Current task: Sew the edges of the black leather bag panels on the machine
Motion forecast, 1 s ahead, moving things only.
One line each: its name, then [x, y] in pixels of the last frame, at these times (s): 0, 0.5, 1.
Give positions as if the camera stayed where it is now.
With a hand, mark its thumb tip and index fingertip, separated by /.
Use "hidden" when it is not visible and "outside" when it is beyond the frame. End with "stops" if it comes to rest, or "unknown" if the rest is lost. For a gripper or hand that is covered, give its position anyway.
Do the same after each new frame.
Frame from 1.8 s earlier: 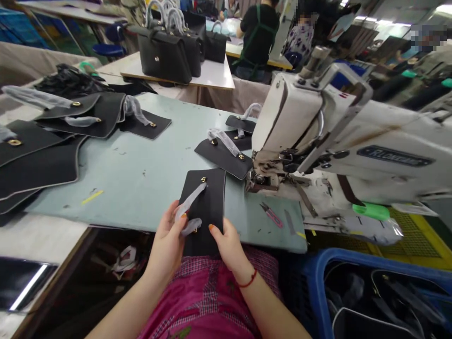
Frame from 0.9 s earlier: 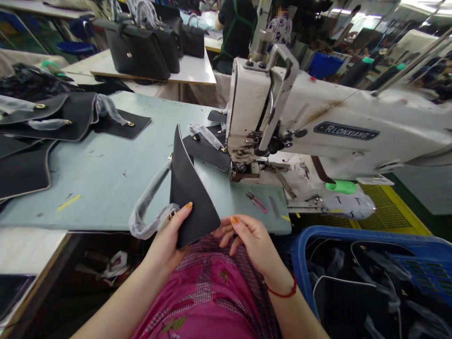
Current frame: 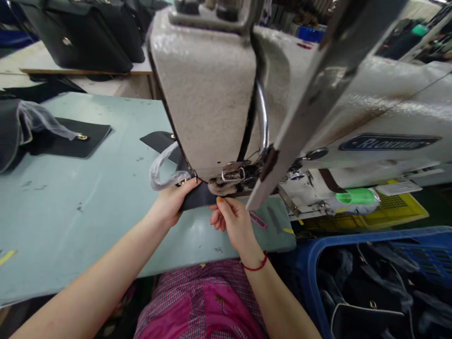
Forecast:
left hand: [202, 180]/[204, 179] [201, 183]/[204, 182] [204, 193]/[203, 192]
right hand: [219, 197]/[211, 212] [218, 197]/[211, 212] [215, 199]/[209, 221]

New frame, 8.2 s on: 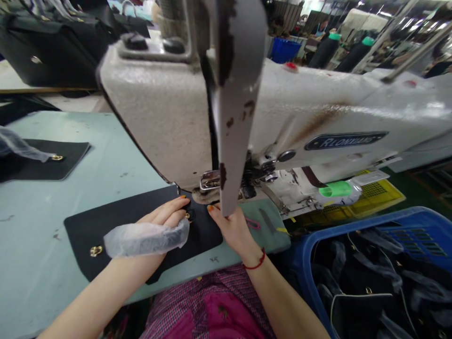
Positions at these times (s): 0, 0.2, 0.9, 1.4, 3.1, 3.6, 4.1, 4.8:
black leather panel with wrapped handle: [141, 229] [149, 226] [149, 228] [149, 231] [153, 226] [170, 211] [154, 218] [155, 220]
right hand: [210, 207]/[223, 222] [210, 222]/[215, 236] [208, 231]/[207, 246] [208, 230]/[207, 245] [207, 212]/[211, 234] [204, 202]/[205, 220] [204, 204]/[206, 221] [207, 207]/[209, 221]

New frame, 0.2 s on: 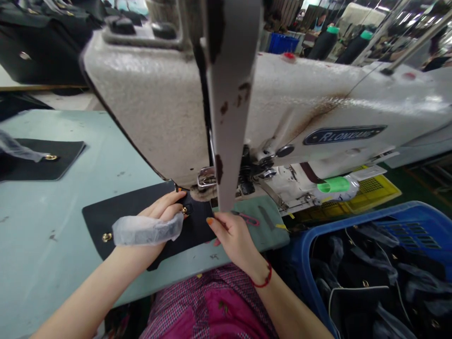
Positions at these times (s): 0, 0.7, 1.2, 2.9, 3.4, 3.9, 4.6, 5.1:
black leather panel with wrapped handle: [147, 224] [147, 227] [147, 229] [150, 225] [168, 209] [151, 217] stops
left hand: [176, 215]/[182, 207] [173, 205]/[177, 202] unknown
right hand: [208, 219]/[214, 233] [207, 228]/[206, 243] [206, 227]/[207, 242] [205, 210]/[210, 231] [203, 199]/[204, 218] [203, 201]/[205, 219] [205, 204]/[208, 218] [215, 231]/[212, 241]

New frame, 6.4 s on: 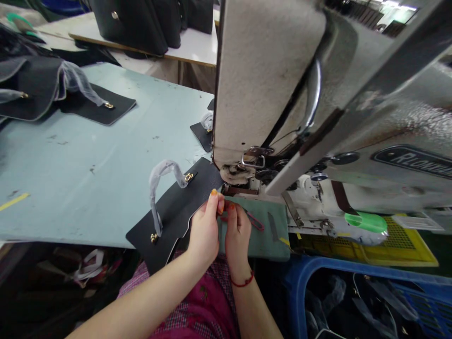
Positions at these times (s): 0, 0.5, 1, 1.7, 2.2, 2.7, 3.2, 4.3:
black leather panel with wrapped handle: [175, 215] [177, 214] [208, 236] [204, 246] [204, 252] [203, 257] [203, 246] [205, 216]
right hand: [232, 206]/[222, 208] [212, 187]/[214, 210] [218, 190]/[229, 210] [213, 233]/[211, 243] [223, 235]/[221, 253] [224, 233]/[230, 257] [224, 218]/[230, 239] [226, 186]/[230, 207]

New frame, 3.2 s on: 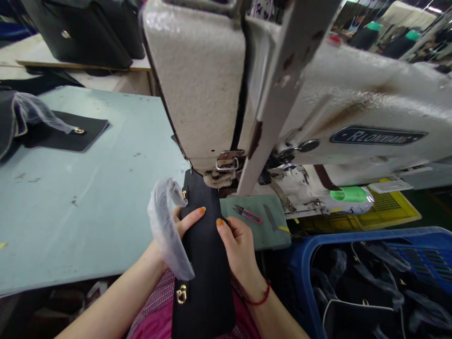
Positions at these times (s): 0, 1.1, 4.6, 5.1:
black leather panel with wrapped handle: [205, 252] [201, 222] hidden hidden
left hand: [204, 207]/[197, 201] [204, 176]/[200, 172] unknown
right hand: [219, 221]/[229, 239] [216, 189]/[224, 209] unknown

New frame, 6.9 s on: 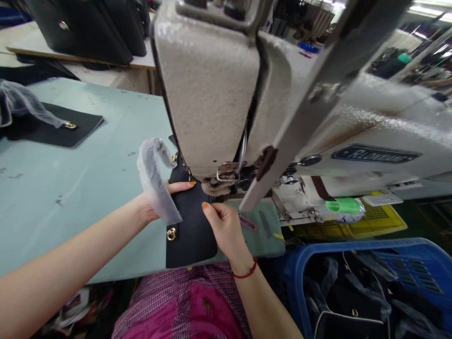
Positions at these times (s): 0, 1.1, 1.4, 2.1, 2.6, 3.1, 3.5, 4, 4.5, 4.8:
left hand: [195, 189]/[201, 186] [196, 197]/[196, 189] [199, 201]/[197, 190] [201, 202]/[200, 193] [200, 200]/[199, 190] [196, 184]/[198, 177] unknown
right hand: [205, 204]/[216, 223] [220, 199]/[220, 206] [222, 195]/[224, 202] [223, 195]/[223, 202] [222, 194]/[222, 200] [219, 198]/[215, 210] [215, 200]/[215, 217] [211, 219]/[199, 223] [211, 236]/[200, 232] [211, 224]/[205, 241]

